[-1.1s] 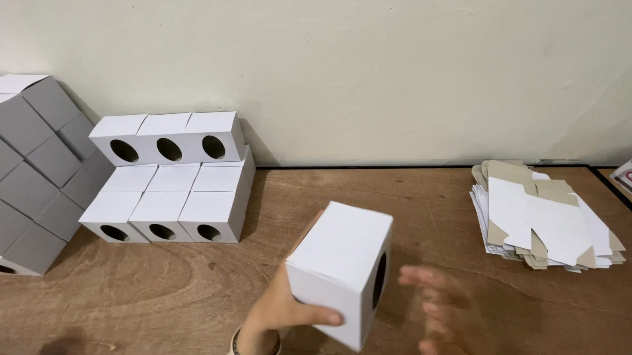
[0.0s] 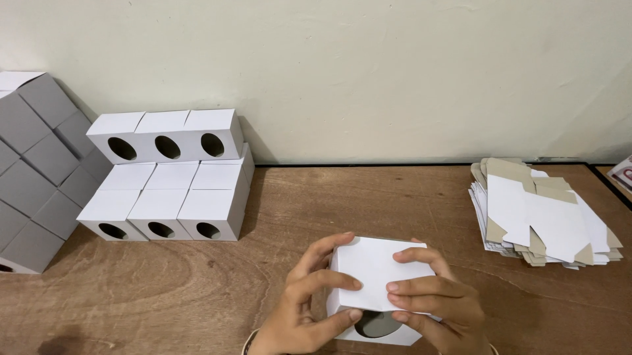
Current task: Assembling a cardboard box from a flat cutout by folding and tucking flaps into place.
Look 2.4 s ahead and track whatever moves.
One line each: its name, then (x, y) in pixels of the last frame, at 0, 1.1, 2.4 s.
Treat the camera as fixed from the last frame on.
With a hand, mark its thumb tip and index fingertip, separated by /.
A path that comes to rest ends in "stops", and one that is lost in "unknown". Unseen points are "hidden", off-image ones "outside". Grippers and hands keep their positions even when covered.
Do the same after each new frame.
left hand: (358, 311)/(356, 291) (377, 327)/(376, 309) (346, 313)/(358, 275)
right hand: (396, 314)/(395, 303) (393, 327)/(396, 320) (412, 327)/(391, 253)

